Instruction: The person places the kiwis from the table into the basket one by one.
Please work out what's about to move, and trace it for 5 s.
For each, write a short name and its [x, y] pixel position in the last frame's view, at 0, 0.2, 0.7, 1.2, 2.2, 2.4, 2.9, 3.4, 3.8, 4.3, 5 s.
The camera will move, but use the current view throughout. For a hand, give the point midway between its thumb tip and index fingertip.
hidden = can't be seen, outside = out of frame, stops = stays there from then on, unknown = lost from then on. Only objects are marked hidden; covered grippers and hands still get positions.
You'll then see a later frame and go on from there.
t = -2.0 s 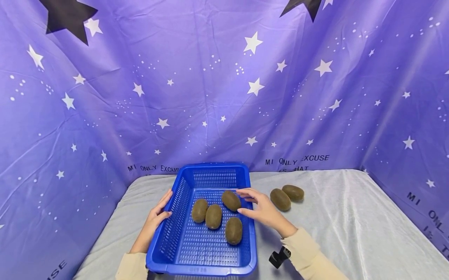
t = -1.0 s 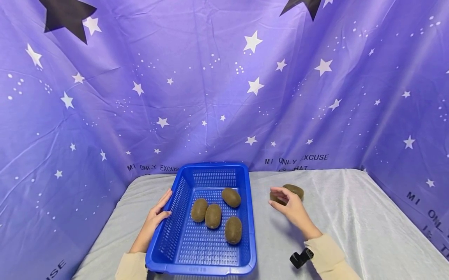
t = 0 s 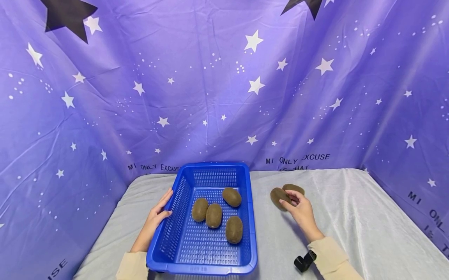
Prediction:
brown kiwi: [280, 199] [280, 199] [280, 198] [279, 198] [277, 193] [272, 191] [265, 189] [251, 192] [242, 198] [236, 202] [233, 206]
right hand: [287, 197] [288, 197] [287, 200] [286, 200] [283, 195] [278, 194] [272, 191] [259, 194] [249, 198] [241, 202] [239, 204]

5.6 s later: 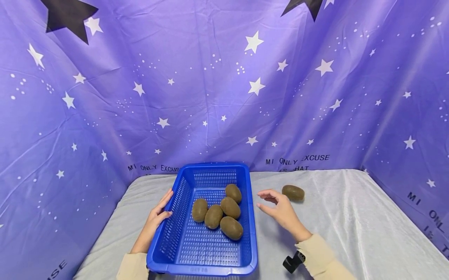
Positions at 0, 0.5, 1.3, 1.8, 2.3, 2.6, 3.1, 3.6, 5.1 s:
brown kiwi: [293, 194] [293, 194] [293, 193] [293, 193] [293, 193] [288, 193] [280, 193] [273, 195] [241, 215]
right hand: [261, 201] [283, 193] [298, 190] [298, 192] [297, 192] [292, 192] [284, 193] [277, 195] [244, 216]

